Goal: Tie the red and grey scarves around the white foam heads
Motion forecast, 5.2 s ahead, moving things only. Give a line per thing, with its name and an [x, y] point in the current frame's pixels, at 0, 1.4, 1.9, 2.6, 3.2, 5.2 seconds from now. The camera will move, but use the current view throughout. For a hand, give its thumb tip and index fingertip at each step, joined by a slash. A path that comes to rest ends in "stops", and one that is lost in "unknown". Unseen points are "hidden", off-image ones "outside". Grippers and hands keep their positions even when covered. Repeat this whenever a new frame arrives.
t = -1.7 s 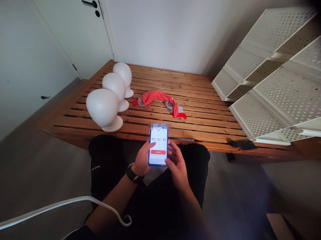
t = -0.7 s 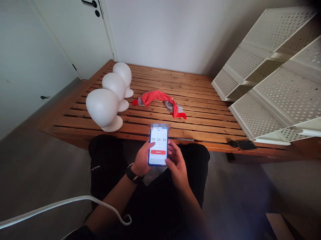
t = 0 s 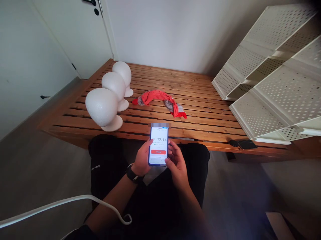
smartphone: [159, 145] [159, 145] [158, 145] [158, 145] [157, 145] [229, 123]
right hand: [166, 158]/[170, 142] [158, 166]/[163, 153] [158, 166]/[162, 153] [158, 164]/[162, 153] [159, 165]/[165, 153] [226, 126]/[231, 130]

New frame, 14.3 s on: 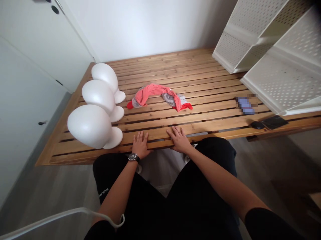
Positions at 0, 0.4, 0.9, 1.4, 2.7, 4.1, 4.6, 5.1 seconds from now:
white foam head: [92, 127] [92, 127] [92, 127] [93, 129] [151, 116] stops
coral red scarf: [156, 89] [156, 89] [156, 89] [156, 89] [156, 89] [164, 20] hidden hidden
left hand: [153, 150]/[147, 133] [153, 150]/[148, 133] [122, 145]/[115, 146] [116, 136]/[103, 139] [163, 127]/[152, 124] outside/[173, 7] unknown
right hand: [171, 148]/[168, 131] [171, 147]/[168, 131] [172, 147]/[168, 132] [172, 147]/[168, 132] [172, 147]/[168, 132] [173, 145]/[168, 132] outside [255, 75]/[228, 70]

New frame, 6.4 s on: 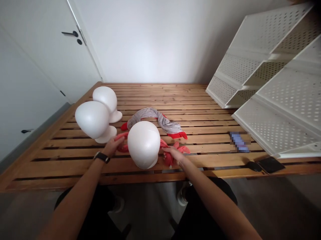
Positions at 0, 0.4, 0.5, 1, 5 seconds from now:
white foam head: [144, 145] [144, 145] [144, 145] [144, 145] [207, 103]
coral red scarf: [163, 145] [152, 174] [149, 176] [141, 173] [204, 122]
right hand: [161, 151]/[163, 152] [154, 161]/[155, 159] [153, 164]/[153, 161] [140, 178]/[140, 174] [204, 99]/[219, 87]

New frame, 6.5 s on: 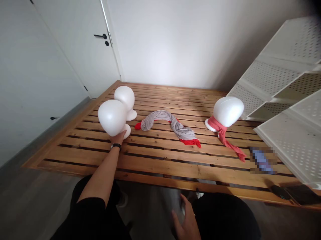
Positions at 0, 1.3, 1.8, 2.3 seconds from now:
white foam head: [113, 119] [164, 141] stops
grey scarf: [165, 115] [165, 115] [164, 113] [238, 71]
left hand: [126, 130]/[117, 127] [150, 129]/[149, 127] [159, 83]/[160, 88] outside
right hand: [173, 215]/[180, 196] [171, 220]/[171, 205] [172, 223]/[172, 206] outside

